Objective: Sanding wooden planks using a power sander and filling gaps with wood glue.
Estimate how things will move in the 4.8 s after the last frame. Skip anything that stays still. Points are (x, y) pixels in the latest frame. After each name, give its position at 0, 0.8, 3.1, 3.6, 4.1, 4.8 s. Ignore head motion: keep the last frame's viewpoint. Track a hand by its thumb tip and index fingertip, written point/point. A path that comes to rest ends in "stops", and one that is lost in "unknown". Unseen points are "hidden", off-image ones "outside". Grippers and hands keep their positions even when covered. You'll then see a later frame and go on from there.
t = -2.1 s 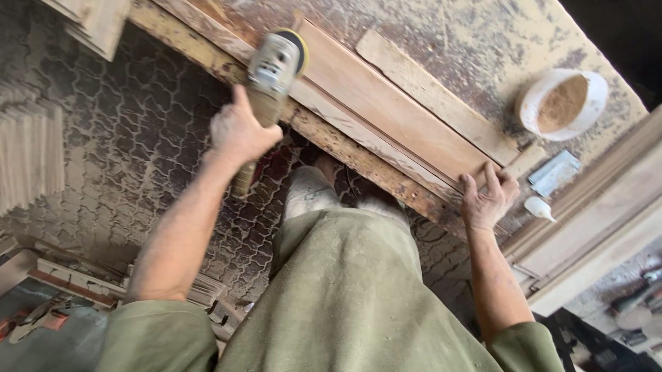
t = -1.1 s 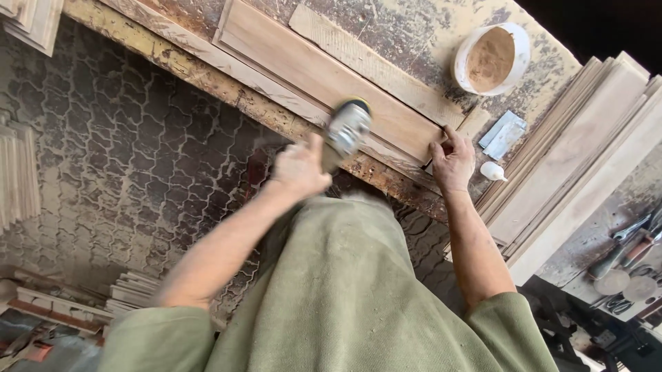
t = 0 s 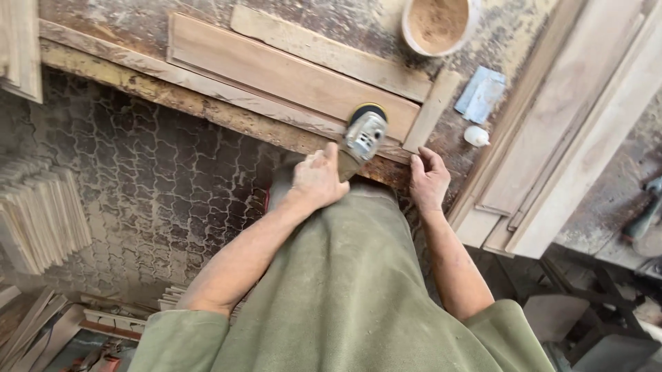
power sander with yellow disc: (354, 151) (374, 140) hidden (160, 212) (163, 215) (99, 218)
pale wooden plank with knot: (595, 129) (595, 129) (595, 129) (633, 115) (455, 16) (242, 47)
left hand: (342, 181)/(328, 153) (361, 172)/(348, 141) unknown
right hand: (416, 156)/(422, 146) (422, 167)/(429, 156) (507, 110)/(559, 94) (574, 175)/(622, 178) (481, 147)/(513, 163) (307, 92)/(318, 40)

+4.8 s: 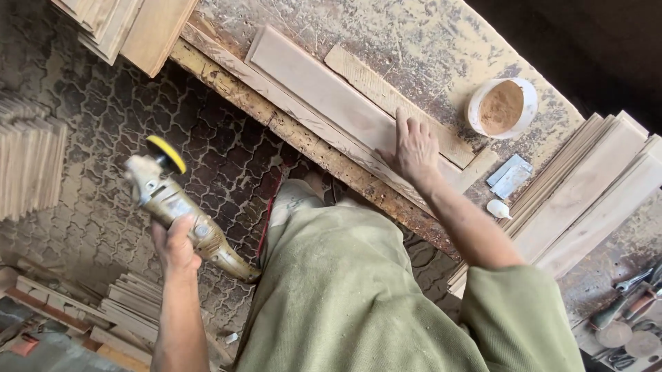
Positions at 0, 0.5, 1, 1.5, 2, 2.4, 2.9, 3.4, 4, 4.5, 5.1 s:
power sander with yellow disc: (183, 215) (258, 80) (361, 147) (330, 118) (424, 185) (395, 149) (323, 113) (343, 153) (255, 154) (259, 32) (262, 41)
pale wooden plank with knot: (350, 109) (379, 117) stops
small white glue bottle: (499, 209) (499, 209) (499, 209) (499, 209) (499, 209) (499, 209) (499, 209) (499, 209) (499, 209) (499, 209) (509, 187)
left hand: (199, 209)/(174, 197) (262, 105)/(242, 79) (350, 169)/(332, 136) (326, 142)/(299, 111) (398, 205)/(390, 176) (376, 175)/(363, 141) (311, 139)/(290, 108) (334, 173)/(315, 141) (244, 175)/(260, 139) (263, 56)/(244, 40) (384, 144)/(373, 137)
right hand: (378, 151)/(402, 117) (398, 196)/(417, 171) (410, 201)/(417, 193) (416, 204)/(422, 198) (437, 209)/(439, 207) (457, 197)/(464, 194) (466, 187)/(467, 188) (328, 244)/(319, 205) (307, 237)/(307, 216) (417, 205)/(426, 199) (488, 185)/(504, 185)

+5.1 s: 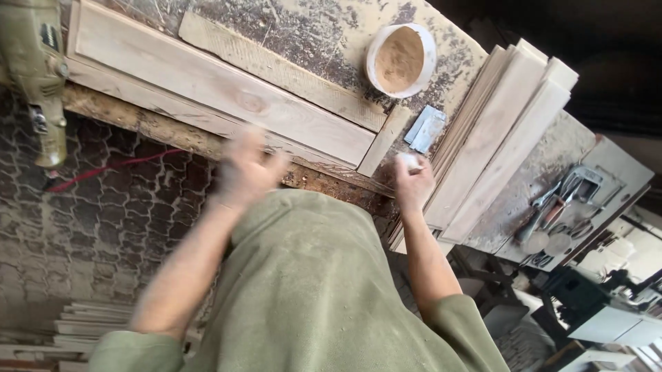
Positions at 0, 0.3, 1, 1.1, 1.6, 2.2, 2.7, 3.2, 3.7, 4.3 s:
small white glue bottle: (410, 162) (309, 170) (200, 149) (197, 150) (206, 142) (216, 135) (237, 133) (238, 132) (241, 132) (174, 134)
left hand: (270, 147)/(253, 146) (332, 180)/(321, 182) (254, 155)/(241, 150) (253, 155)/(239, 149) (254, 152)/(239, 145) (258, 144)/(250, 142) (273, 140)/(269, 146) (273, 138)/(272, 146) (275, 139)/(274, 145) (219, 143)/(209, 139)
right hand: (392, 160)/(407, 156) (317, 184)/(318, 174) (354, 81)/(351, 85) (311, 106)/(308, 107) (271, 153)/(282, 102) (274, 178)/(269, 134) (315, 197)/(308, 159) (318, 198)/(309, 160) (318, 198)/(310, 160) (238, 168)/(228, 125)

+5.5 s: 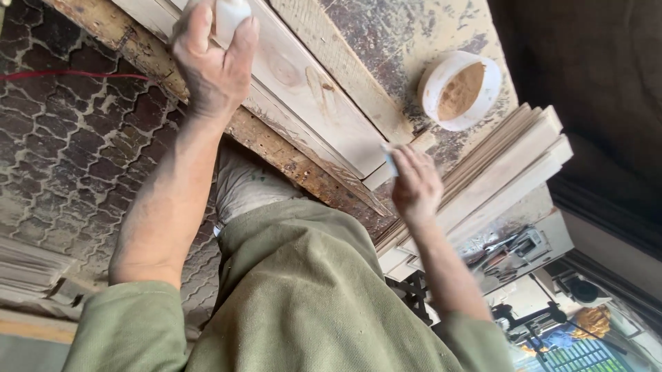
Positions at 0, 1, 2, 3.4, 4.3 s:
power sander with yellow disc: (19, 23) (19, 23) (19, 23) hidden outside
small white glue bottle: (232, 16) (239, 4) (304, 124) (339, 164) (453, 178)
folded blue sandpaper: (391, 159) (290, 59) (373, 168) (461, 155) (461, 155)
left hand: (247, 13)/(236, 13) outside (311, 131)/(299, 128) (338, 171)/(337, 163) outside
right hand: (398, 155)/(390, 150) (284, 91)/(279, 63) (364, 179)/(357, 159) (382, 181)/(417, 164) (420, 199)/(431, 204)

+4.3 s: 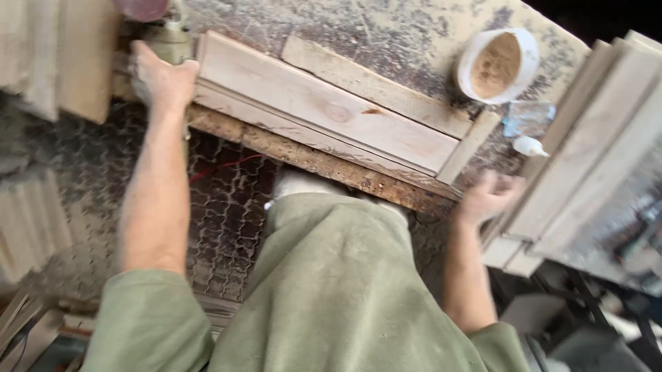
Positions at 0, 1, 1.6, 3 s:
power sander with yellow disc: (169, 50) (180, 149) (202, 115) (396, 167)
left hand: (193, 57)/(146, 45) (191, 160)/(177, 145) (235, 134)/(183, 112) (394, 194)/(378, 165)
right hand: (488, 172)/(503, 174) (243, 223)/(251, 192) (280, 210)/(278, 178) (405, 190)/(411, 181)

